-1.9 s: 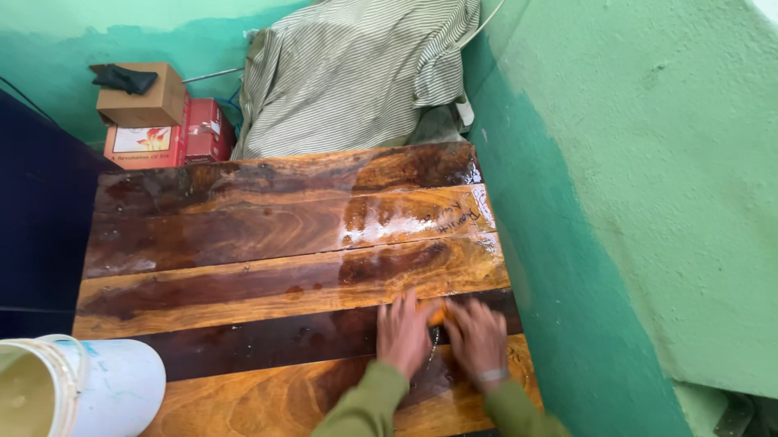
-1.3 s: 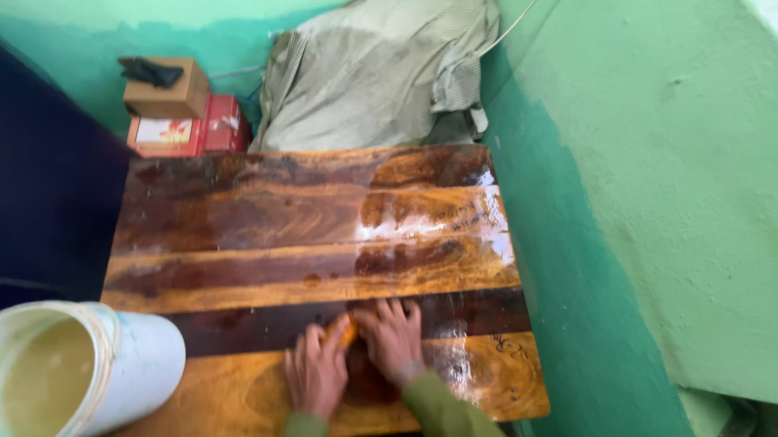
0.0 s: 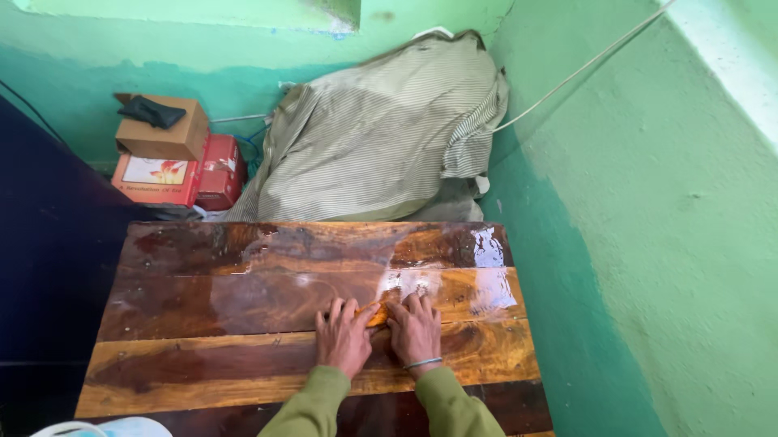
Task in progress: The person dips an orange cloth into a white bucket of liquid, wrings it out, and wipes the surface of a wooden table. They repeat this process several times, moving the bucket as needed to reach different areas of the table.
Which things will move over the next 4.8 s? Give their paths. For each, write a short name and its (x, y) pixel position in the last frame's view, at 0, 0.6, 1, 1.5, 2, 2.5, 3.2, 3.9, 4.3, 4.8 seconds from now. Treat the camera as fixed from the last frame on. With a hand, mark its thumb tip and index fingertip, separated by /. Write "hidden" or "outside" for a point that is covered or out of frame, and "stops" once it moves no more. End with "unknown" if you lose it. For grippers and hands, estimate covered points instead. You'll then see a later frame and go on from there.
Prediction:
orange cloth: (378, 314) (365, 364) (401, 223) (344, 239) (334, 393) (329, 293) (322, 234) outside outside outside
left hand: (367, 334)/(374, 309) (356, 373)/(368, 345) (388, 243)/(401, 217) (332, 255)/(347, 231) (323, 416)/(339, 372) (320, 313)/(335, 279) (312, 251)/(324, 224) outside outside outside
right hand: (390, 321)/(390, 302) (388, 363)/(387, 341) (412, 233)/(415, 220) (362, 244)/(359, 231) (363, 394)/(358, 376) (350, 296)/(349, 282) (338, 238)/(338, 229) outside outside outside

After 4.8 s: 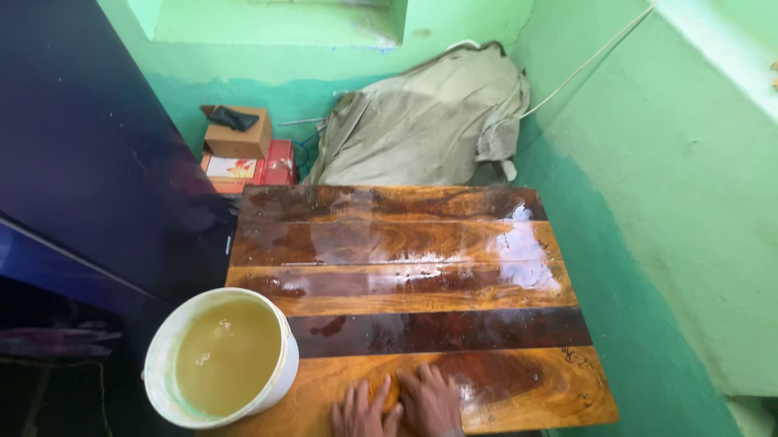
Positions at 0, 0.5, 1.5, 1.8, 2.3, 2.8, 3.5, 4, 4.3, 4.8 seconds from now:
orange cloth: (387, 393) (390, 332) (379, 332) (364, 244) (365, 201) (359, 297) (374, 397) (377, 286) (269, 307) (237, 346)
left hand: (390, 411)/(388, 372) (375, 354)/(381, 316) (374, 347)/(374, 324) (357, 255)/(357, 237) (353, 209)/(358, 191) (350, 313)/(348, 286) (370, 393)/(366, 365) (377, 299)/(359, 282) (260, 320)/(258, 286) (244, 356)/(241, 326)
right hand: (403, 393)/(401, 373) (404, 340)/(402, 318) (400, 342)/(390, 320) (383, 247)/(374, 232) (374, 200)/(369, 193) (369, 292)/(363, 285) (390, 395)/(386, 388) (386, 293)/(382, 275) (300, 317)/(296, 294) (243, 333)/(241, 315)

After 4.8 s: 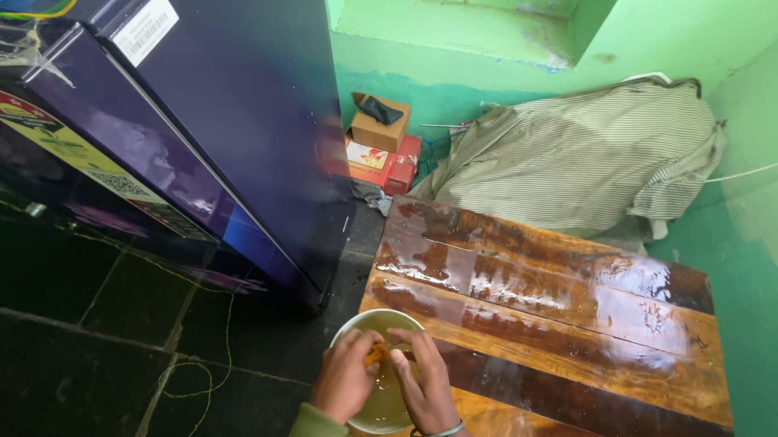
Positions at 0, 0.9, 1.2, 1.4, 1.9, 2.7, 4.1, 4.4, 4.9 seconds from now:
orange cloth: (373, 354) (392, 361) (378, 364) (367, 366) (371, 358) (365, 364) (387, 359) (377, 380) (380, 369)
left hand: (377, 366)/(379, 337) (385, 372)/(384, 356) (374, 379)/(380, 363) (352, 366)/(366, 357) (359, 367)/(372, 345) (350, 352)/(354, 359) (367, 374)/(377, 347) (370, 378)/(390, 372) (368, 383)/(379, 349)
right hand: (393, 355)/(391, 335) (407, 347)/(398, 344) (403, 348)/(396, 349) (404, 351)/(398, 332) (397, 351)/(377, 336) (398, 356)/(383, 333) (393, 387)/(406, 324) (385, 399)/(392, 346) (398, 372)/(396, 353)

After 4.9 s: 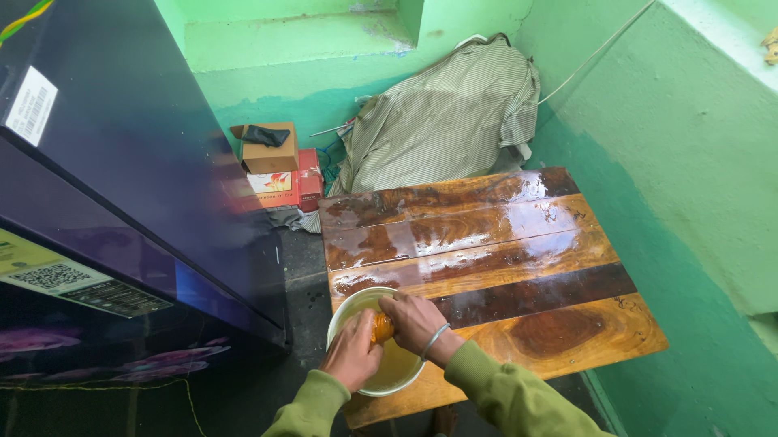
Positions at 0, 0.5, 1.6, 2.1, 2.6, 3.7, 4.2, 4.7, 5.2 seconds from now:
orange cloth: (382, 328) (387, 325) (382, 332) (381, 329) (371, 323) (385, 322) (374, 324) (374, 333) (388, 342)
left hand: (377, 343)/(374, 313) (373, 338)/(384, 311) (379, 343)/(379, 312) (385, 342)/(377, 311) (380, 336)/(372, 317) (377, 335)/(375, 311) (382, 334)/(383, 318) (384, 343)/(374, 301) (385, 348)/(386, 295)
right hand: (397, 323)/(389, 309) (390, 344)/(402, 333) (401, 334)/(406, 326) (401, 350)/(402, 333) (393, 331)/(376, 301) (393, 343)/(385, 318) (391, 326)/(374, 297) (385, 316)/(384, 306) (405, 345)/(400, 335)

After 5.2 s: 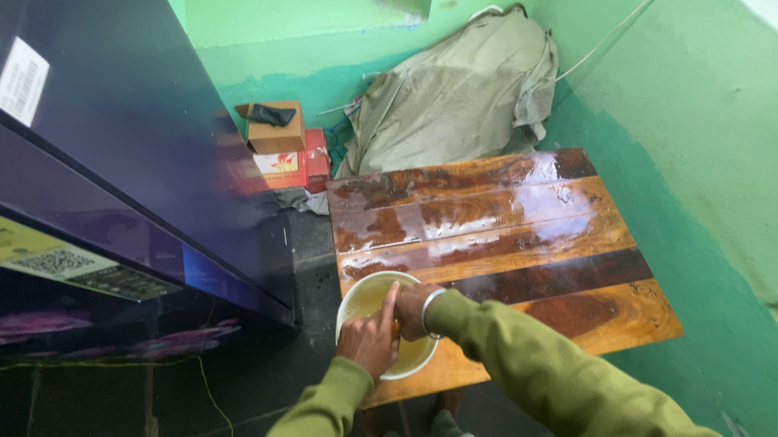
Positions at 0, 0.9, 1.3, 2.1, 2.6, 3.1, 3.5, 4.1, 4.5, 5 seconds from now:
orange cloth: (395, 329) (397, 313) (386, 319) (487, 293) (506, 289) (524, 264) (531, 235) (562, 164) (507, 175) (383, 203)
left hand: (391, 334)/(393, 282) (378, 317)/(387, 284) (380, 334)/(369, 303) (467, 285)/(460, 283) (494, 289)/(486, 274) (494, 252)/(495, 264) (522, 234)/(518, 223) (545, 175)/(554, 159) (496, 182)/(502, 165) (390, 216)/(379, 208)
right hand: (412, 331)/(407, 322) (391, 337)/(391, 321) (400, 319)/(383, 311) (511, 298)/(520, 279) (527, 291)/(532, 281) (547, 264)/(547, 243) (552, 236)/(546, 222) (575, 169)/(572, 155) (519, 179)/(514, 167) (393, 205)/(386, 196)

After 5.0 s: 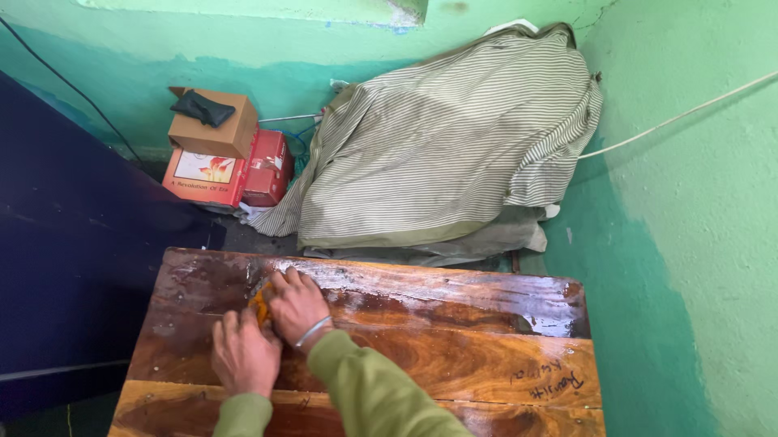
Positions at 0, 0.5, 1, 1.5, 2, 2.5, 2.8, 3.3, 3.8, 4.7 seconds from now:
orange cloth: (261, 305) (476, 284) (571, 320) (570, 306) (575, 305) (558, 305) (440, 293) (304, 318) (546, 336) (294, 343)
left hand: (264, 329)/(252, 312) (474, 320)/(467, 295) (559, 346)/(559, 326) (565, 289)/(533, 282) (556, 310)/(559, 288) (537, 312)/(543, 298) (424, 298)/(431, 281) (297, 340)/(294, 311) (523, 345)/(526, 321) (286, 373)/(281, 342)
right hand: (275, 309)/(272, 292) (486, 292)/(477, 274) (582, 335)/(577, 316) (591, 294)/(586, 299) (575, 321)/(582, 288) (562, 317)/(565, 300) (444, 314)/(449, 307) (321, 325)/(317, 307) (550, 334)/(544, 323) (307, 349)/(309, 326)

